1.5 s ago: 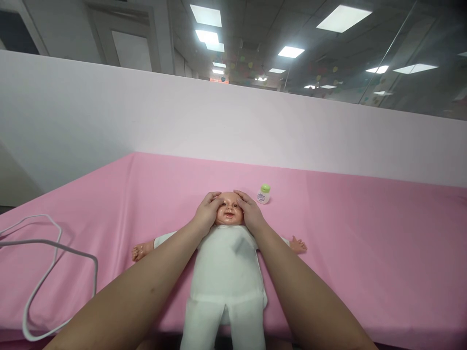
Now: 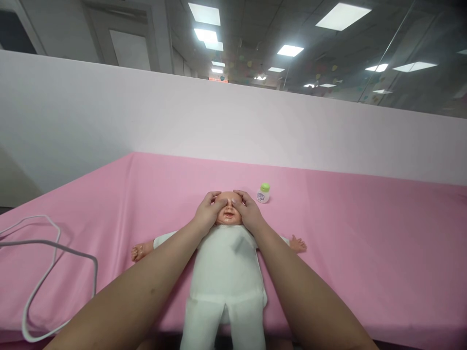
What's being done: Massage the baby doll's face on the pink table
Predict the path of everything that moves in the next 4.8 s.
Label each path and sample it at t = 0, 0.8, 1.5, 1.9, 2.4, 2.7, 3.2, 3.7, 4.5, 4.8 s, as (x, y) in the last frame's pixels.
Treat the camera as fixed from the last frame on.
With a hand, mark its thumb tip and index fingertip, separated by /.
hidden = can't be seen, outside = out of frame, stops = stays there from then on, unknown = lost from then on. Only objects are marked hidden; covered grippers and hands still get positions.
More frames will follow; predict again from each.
baby doll in white onesie: (226, 264) (226, 264) (226, 263) (226, 262) (225, 255) stops
left hand: (226, 201)/(221, 194) (221, 198)/(222, 194) (230, 212)/(222, 191) (230, 218)/(222, 190) (230, 208)/(221, 187) stops

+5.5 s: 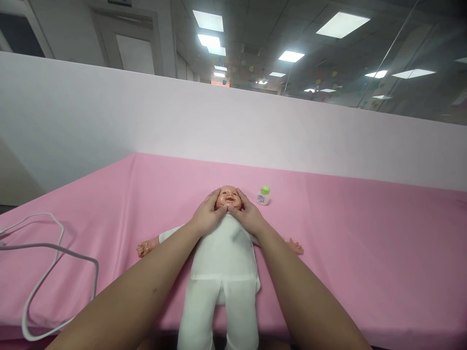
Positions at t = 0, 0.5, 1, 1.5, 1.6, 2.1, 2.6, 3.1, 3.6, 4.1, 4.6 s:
right hand: (233, 208)/(241, 189) (237, 203)/(240, 188) (235, 204)/(241, 189) (232, 208)/(240, 189) (232, 208)/(240, 189) (233, 208)/(240, 189) (236, 205)/(241, 189) (233, 208)/(241, 189) (233, 207)/(239, 191) (237, 205)/(233, 196) (236, 205)/(232, 196)

